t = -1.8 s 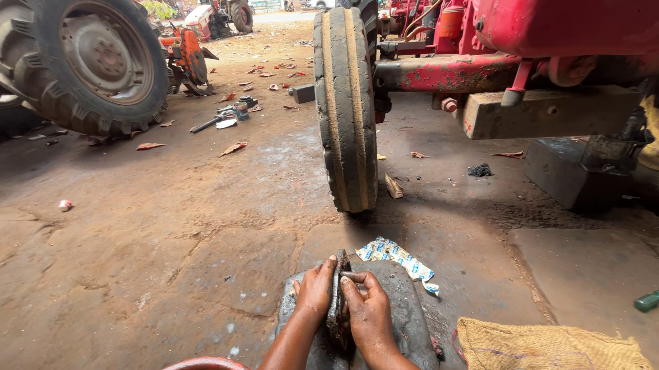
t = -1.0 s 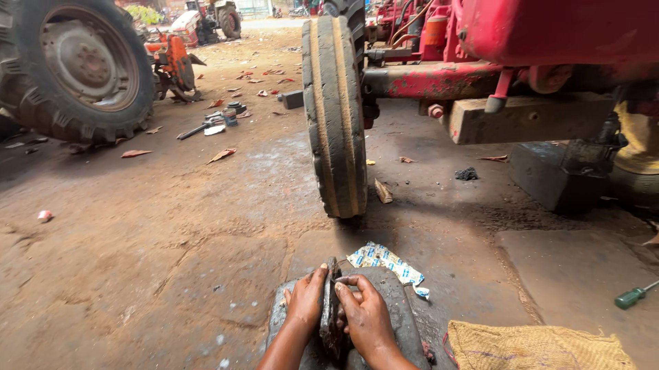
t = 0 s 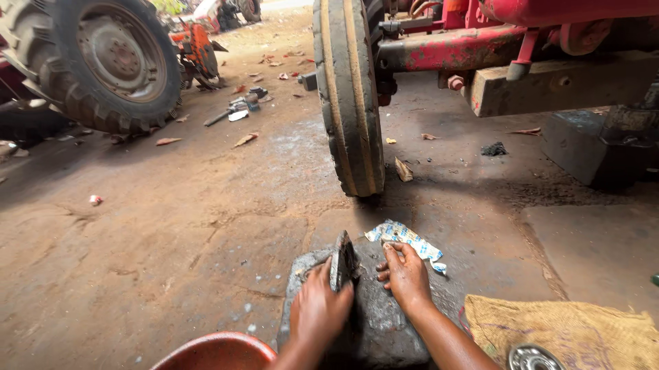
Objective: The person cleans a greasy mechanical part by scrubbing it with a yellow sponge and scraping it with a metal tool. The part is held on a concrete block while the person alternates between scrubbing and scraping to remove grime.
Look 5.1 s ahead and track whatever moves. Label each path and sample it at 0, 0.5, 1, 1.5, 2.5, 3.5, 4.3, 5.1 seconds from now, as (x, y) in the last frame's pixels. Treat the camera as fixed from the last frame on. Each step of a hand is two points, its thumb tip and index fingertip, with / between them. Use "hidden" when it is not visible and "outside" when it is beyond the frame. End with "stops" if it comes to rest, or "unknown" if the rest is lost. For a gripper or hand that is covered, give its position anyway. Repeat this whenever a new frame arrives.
round greasy metal part: (343, 272) (338, 272) (333, 276) (339, 275) (348, 258) (358, 257) (358, 254) (350, 256)
flat yellow scraper blade: (392, 246) (385, 249) (390, 249) (388, 246) (350, 237) (357, 243) (356, 230) (346, 229)
left hand: (349, 287)/(324, 257) (348, 296)/(320, 260) (326, 264)/(317, 268) (343, 237)/(331, 242) (364, 268)/(333, 228) (369, 271)/(341, 240) (371, 264)/(343, 232) (362, 266)/(339, 238)
right hand: (386, 247)/(384, 249) (380, 253)/(381, 254) (382, 251)/(383, 253) (383, 253)/(384, 253) (353, 242)/(348, 236) (360, 248)/(355, 240) (361, 234)/(353, 227) (351, 233)/(350, 230)

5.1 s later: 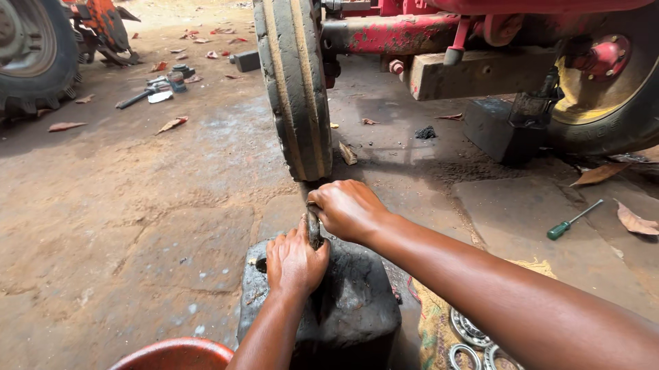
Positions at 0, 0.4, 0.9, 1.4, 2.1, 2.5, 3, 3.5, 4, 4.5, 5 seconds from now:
flat yellow scraper blade: (313, 207) (314, 202) (318, 190) (336, 183) (317, 199) hidden hidden hidden hidden (325, 200) (316, 214)
right hand: (318, 210)/(317, 207) (321, 205)/(313, 200) (321, 197)/(320, 195) (338, 160)/(330, 160) (315, 151)/(312, 167) (317, 157)/(315, 176) (308, 157)/(307, 176) (327, 164)/(324, 183) (321, 170)/(315, 189) (321, 161)/(312, 158) (306, 154)/(308, 175)

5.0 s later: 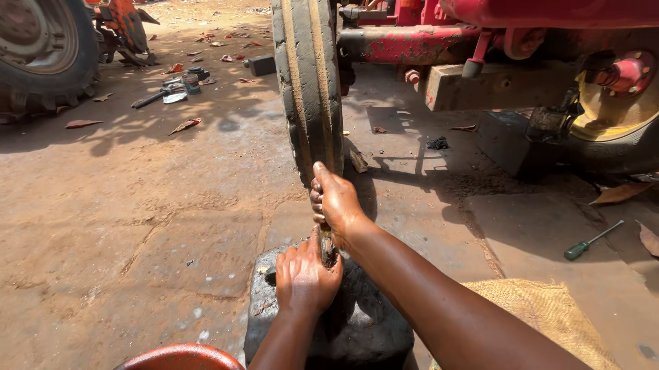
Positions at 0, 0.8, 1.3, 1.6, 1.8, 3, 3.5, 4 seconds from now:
right hand: (317, 165)/(319, 187) (329, 171)/(328, 194) (344, 170)/(345, 196) (328, 176)/(329, 201) (333, 171)/(330, 197) (330, 178)/(327, 202) (334, 169)/(331, 192) (327, 174)/(324, 197)

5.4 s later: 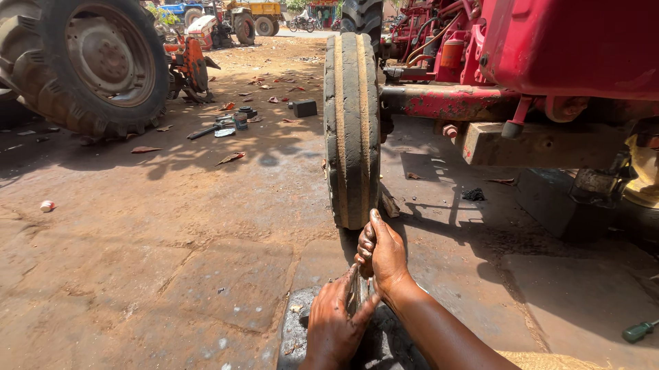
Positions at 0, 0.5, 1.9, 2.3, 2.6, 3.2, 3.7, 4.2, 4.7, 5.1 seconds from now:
round greasy metal part: (359, 294) (359, 309) (357, 303) (359, 300) (359, 301) (361, 307) stops
flat yellow scraper blade: hidden (404, 242) (395, 290) (377, 287) (376, 281) (376, 279) (379, 296) (383, 288) (367, 273) (388, 292)
left hand: (379, 293)/(348, 269) (367, 272)/(346, 256) (351, 256)/(366, 266) (350, 254)/(363, 264) (349, 255)/(357, 259) (351, 260)/(357, 264) (351, 260)/(360, 270) (356, 260)/(360, 271) (350, 258)/(360, 278) (351, 259)/(356, 273)
right hand: (376, 210)/(373, 235) (412, 225)/(411, 239) (400, 296)/(392, 273) (385, 294)/(374, 272) (382, 281)/(372, 265) (379, 274)/(370, 261) (388, 301)/(374, 278) (382, 292)/(379, 276) (371, 281)/(365, 263) (388, 295)/(388, 284)

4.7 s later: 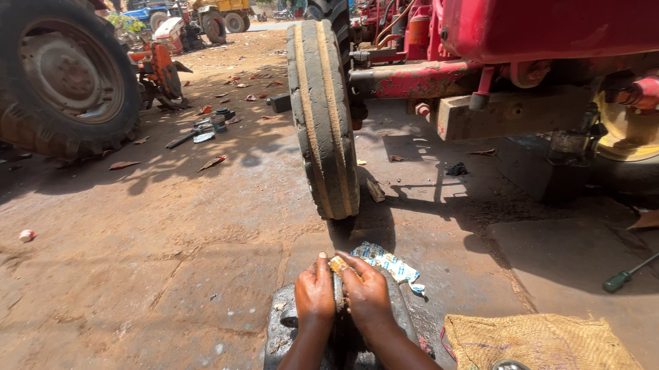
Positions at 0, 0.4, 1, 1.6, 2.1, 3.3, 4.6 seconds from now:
flat yellow scraper blade: (339, 266) (359, 283) (348, 276) (347, 269) (347, 269) (343, 262) (335, 269)
right hand: (343, 273)/(337, 256) (359, 286)/(360, 275) (355, 278)/(355, 279) (352, 270)/(355, 273) (352, 268)/(357, 274) (346, 257)/(351, 258) (341, 269)/(336, 259)

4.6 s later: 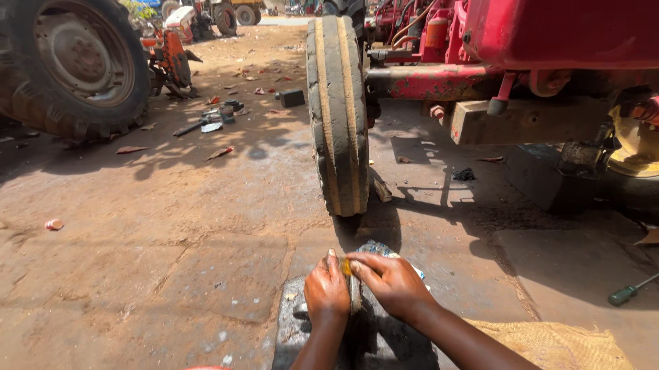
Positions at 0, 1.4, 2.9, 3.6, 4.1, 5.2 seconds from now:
flat yellow scraper blade: (346, 267) (367, 269) (372, 269) (361, 266) (373, 256) (364, 276)
right hand: (353, 268)/(347, 258) (355, 278)/(359, 284) (356, 280)/(354, 277) (354, 276)/(364, 275) (366, 266)/(375, 265) (355, 290)/(361, 269)

